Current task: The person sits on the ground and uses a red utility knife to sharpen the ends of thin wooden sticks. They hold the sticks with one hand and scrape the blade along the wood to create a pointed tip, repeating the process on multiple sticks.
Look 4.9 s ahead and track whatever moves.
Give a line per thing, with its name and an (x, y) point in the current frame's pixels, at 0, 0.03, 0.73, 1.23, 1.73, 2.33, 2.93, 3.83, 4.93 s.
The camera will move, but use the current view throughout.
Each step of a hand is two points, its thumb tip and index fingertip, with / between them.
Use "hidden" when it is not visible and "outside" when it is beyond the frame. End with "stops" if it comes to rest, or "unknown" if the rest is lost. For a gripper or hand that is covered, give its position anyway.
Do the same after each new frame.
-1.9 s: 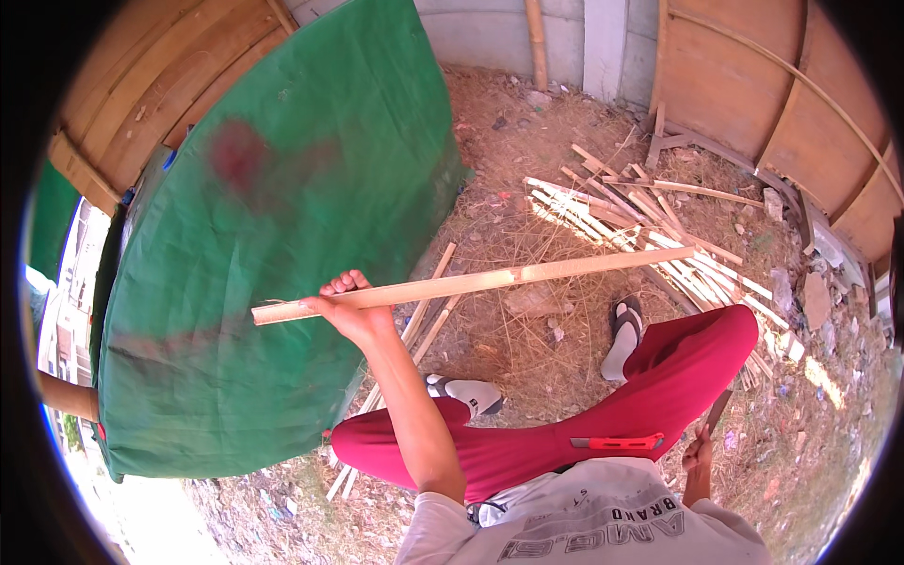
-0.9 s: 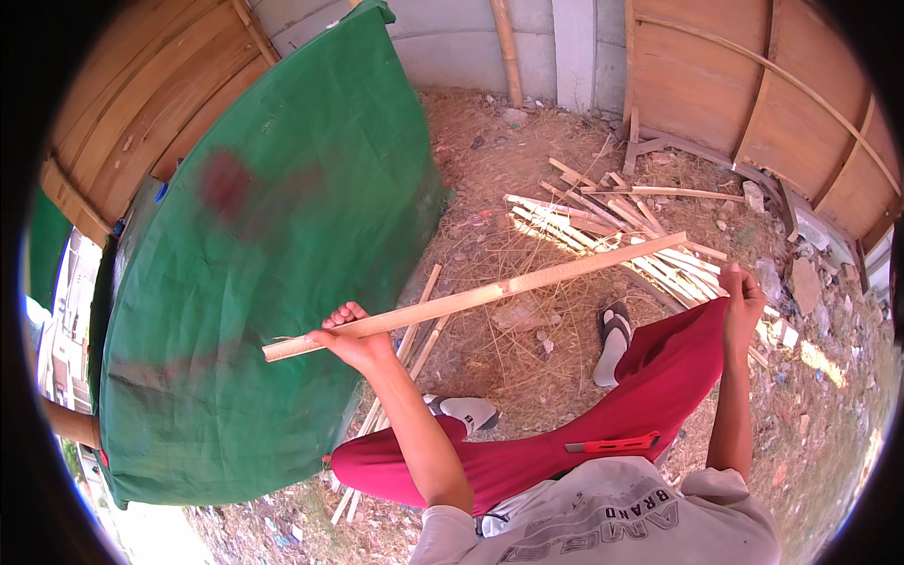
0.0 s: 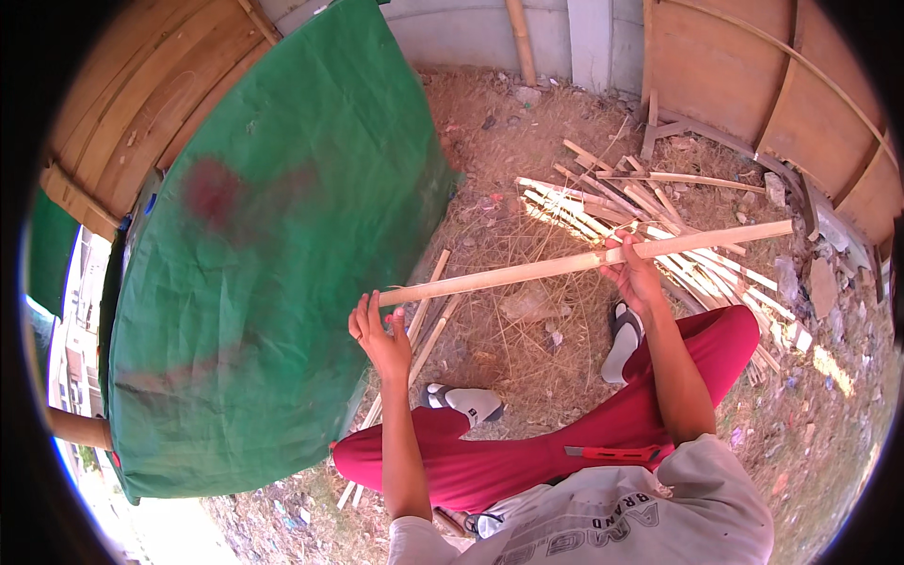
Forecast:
long flat bamboo strip: (586, 261) (589, 261) (595, 264) (601, 264) (604, 267) (607, 269) (612, 266) (630, 250) (582, 260)
left hand: (400, 308)/(378, 290) (401, 308)/(382, 289) (398, 312)/(400, 312) (400, 322)/(404, 321) (401, 325)/(406, 326) (416, 330)/(415, 338) (423, 321)/(421, 332) (373, 277)/(369, 277) (360, 319)/(368, 314)
right hand: (628, 237)/(614, 232) (627, 238)/(613, 233) (626, 239)/(613, 238) (640, 235)/(626, 233) (648, 234)/(634, 231) (648, 233)/(635, 230) (647, 233)/(635, 233) (629, 235)/(622, 233) (618, 241)/(607, 249)

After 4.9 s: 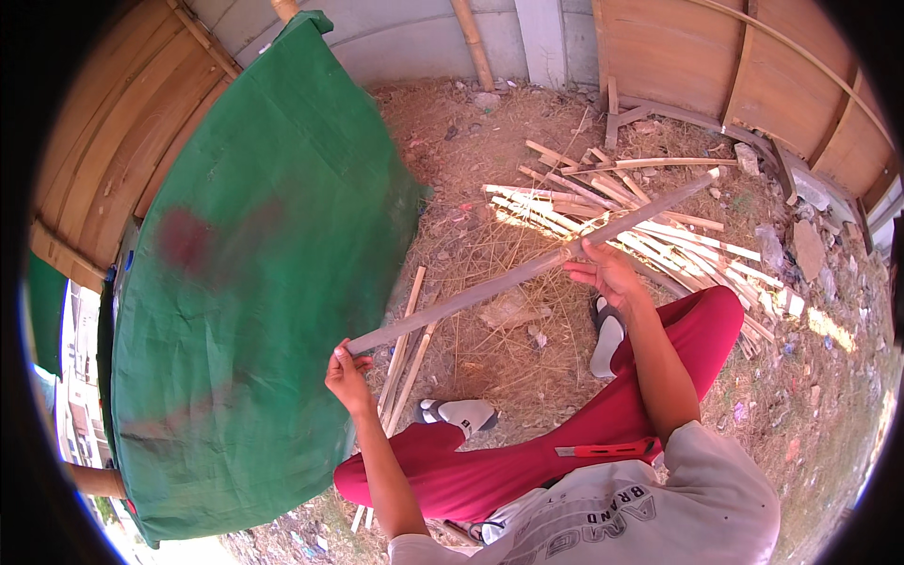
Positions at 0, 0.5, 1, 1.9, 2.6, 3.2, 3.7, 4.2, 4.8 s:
long flat bamboo strip: (551, 261) (552, 261) (552, 257) (515, 279) (395, 328) (354, 334) (323, 338) (330, 236) (347, 198)
machete: hidden hidden hidden hidden (667, 439) (664, 440) (677, 432) (690, 423) (577, 237)
left hand: (342, 345)/(350, 339) (340, 356)/(351, 352) (339, 357)/(344, 352) (351, 316)/(383, 315) (184, 336)/(221, 373) (119, 312)/(149, 359) (96, 339)/(125, 385) (270, 156)/(290, 218) (327, 120)/(336, 181)
right hand: (587, 238)/(577, 247) (575, 248)/(571, 251) (577, 247)/(575, 247) (551, 278)/(544, 281) (655, 456)/(657, 466) (664, 450)/(659, 460) (656, 444)/(651, 454) (692, 442)/(684, 451) (647, 292)/(652, 305)

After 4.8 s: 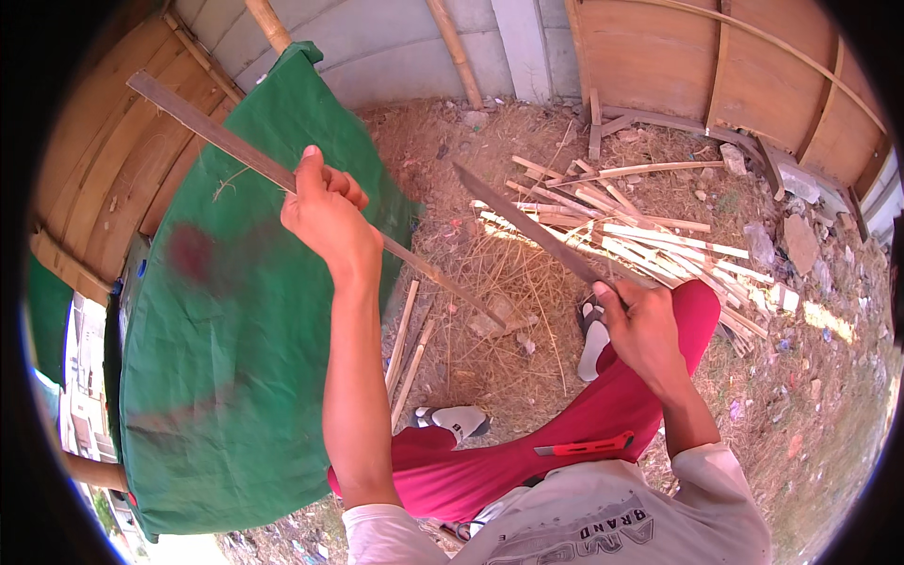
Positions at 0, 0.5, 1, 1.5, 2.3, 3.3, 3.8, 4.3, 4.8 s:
long flat bamboo strip: (332, 206) (338, 234) (362, 244) (351, 259) (346, 257) (337, 324) (351, 358) (366, 355) (380, 368)
machete: (544, 237) (428, 270) (433, 266) (447, 284) (439, 284) (754, 264) (671, 446) (653, 460) hidden
red utility knife: (586, 446) (586, 446) (586, 446) (586, 446) (586, 446) (586, 446) (586, 446) (586, 446) (544, 448)
left hand: (314, 142)/(323, 192) (310, 174)/(319, 232) (312, 176)/(315, 237) (296, 192)/(304, 250) (285, 198)/(302, 244) (184, 342)/(203, 371) (220, 428)/(242, 444) (243, 432)/(264, 445) (269, 454)/(286, 466)
right hand: (613, 285)/(621, 299) (473, 319)/(490, 326) (471, 317)/(485, 326) (478, 320)/(491, 331) (474, 331)/(487, 337) (748, 321)/(734, 344) (680, 454)/(668, 475) (697, 384)/(704, 385) (587, 446)/(589, 433)

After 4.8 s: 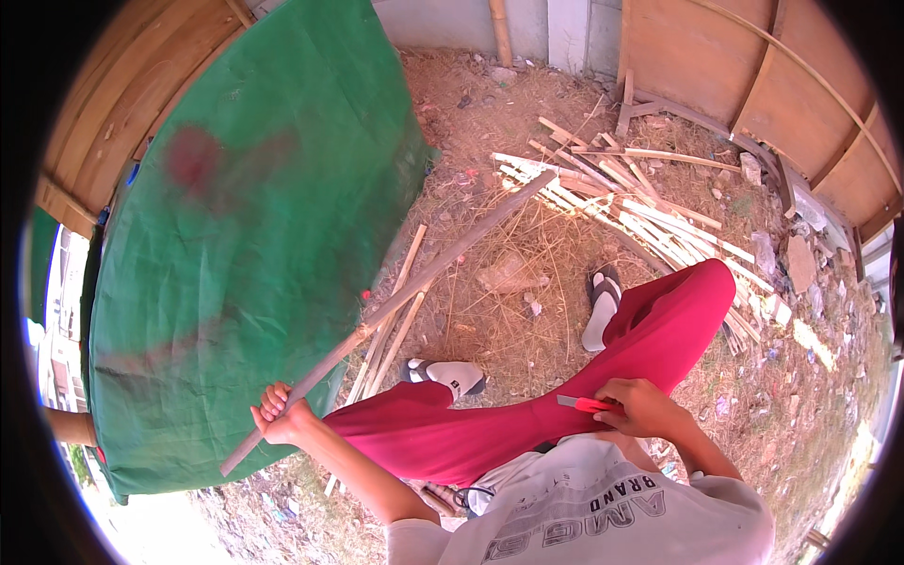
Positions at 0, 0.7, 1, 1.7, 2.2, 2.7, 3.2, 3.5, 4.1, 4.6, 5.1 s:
long flat bamboo strip: (381, 314) (453, 280) (538, 213) (549, 240) (538, 245) (536, 234) (550, 240) (550, 245) (581, 225) (569, 227) (569, 227)
red utility knife: (596, 405) (538, 256) (620, 204) (612, 237) (599, 236) (598, 223) (615, 222) (619, 222) (629, 218) (636, 223) (637, 227)
left hand: (251, 406)/(270, 420) (311, 345)/(324, 354) (379, 314)/(382, 308) (402, 303)/(396, 295) (402, 313)/(403, 310) (392, 313)/(395, 313) (403, 311)/(409, 310) (414, 314)/(420, 313) (354, 322)/(338, 318) (324, 440)/(310, 436) (355, 412)/(342, 407)
right hand: (600, 413)/(603, 400) (515, 239)/(513, 231) (609, 177)/(605, 174) (605, 213)/(605, 214) (587, 217)/(587, 216) (577, 210)/(583, 206) (599, 202)/(604, 212) (602, 203)/(607, 212) (614, 198)/(618, 207) (623, 199)/(625, 208) (628, 197)/(627, 210)

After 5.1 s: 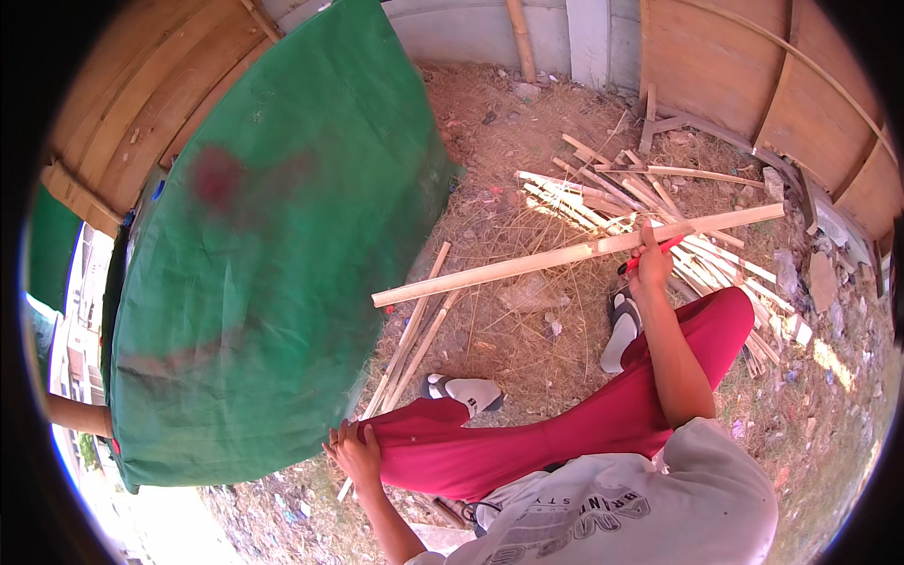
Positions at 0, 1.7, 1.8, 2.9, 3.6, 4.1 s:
long flat bamboo strip: (588, 250) (600, 244) (603, 241) (555, 258) (552, 264) (500, 309)
red utility knife: (653, 253) (657, 243) (660, 245) (613, 260) (605, 262) (561, 271)
left hand: (371, 424)/(358, 419) (403, 301)/(402, 304) (397, 295)/(397, 300) (558, 266)/(548, 252) (500, 312)/(483, 293) (480, 383)/(476, 388)
right hand: (647, 220)/(645, 232) (659, 209)/(655, 221) (660, 210)/(656, 222) (611, 226)/(608, 235) (601, 227)/(599, 237) (558, 275)/(551, 267)

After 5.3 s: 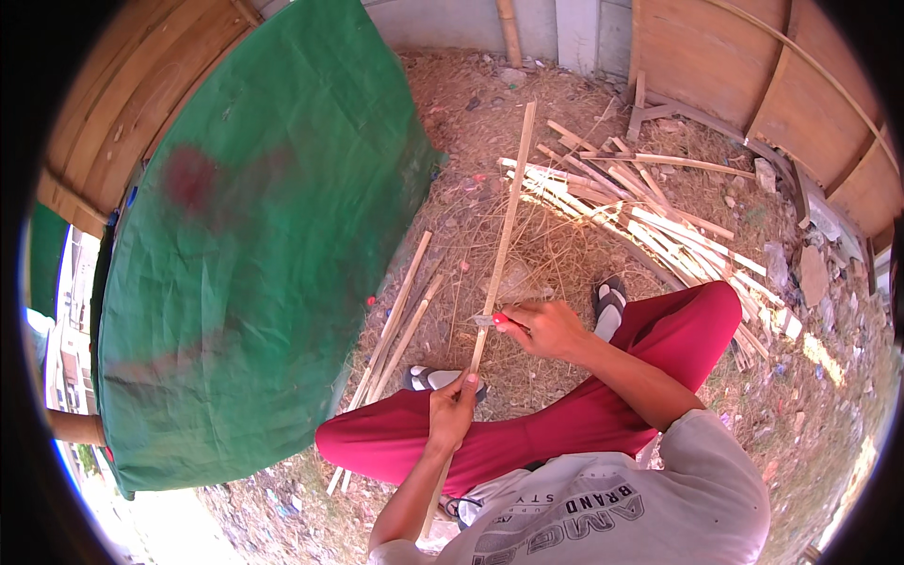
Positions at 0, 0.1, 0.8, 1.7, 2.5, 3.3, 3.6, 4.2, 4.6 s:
long flat bamboo strip: (487, 311) (487, 313) (483, 370) (452, 434) (462, 401) (451, 404) (449, 403) (454, 359) (460, 343)
red utility knife: (506, 321) (506, 322) (530, 278) (563, 250) (580, 234) (574, 244) (559, 253) (493, 341) (489, 344)
left hand: (474, 376)/(476, 369) (473, 378)/(477, 372) (466, 422)/(472, 443) (409, 506)/(417, 492) (429, 476)/(423, 466) (430, 485)/(423, 475) (436, 480)/(431, 471) (452, 419)/(454, 418) (461, 401)/(466, 397)
right hand: (502, 329)/(506, 313) (501, 330)/(505, 315) (525, 284)/(530, 279) (558, 250)/(564, 249) (572, 237)/(580, 237) (567, 250)/(571, 238) (553, 255)/(554, 244) (492, 350)/(491, 333) (488, 354)/(488, 337)

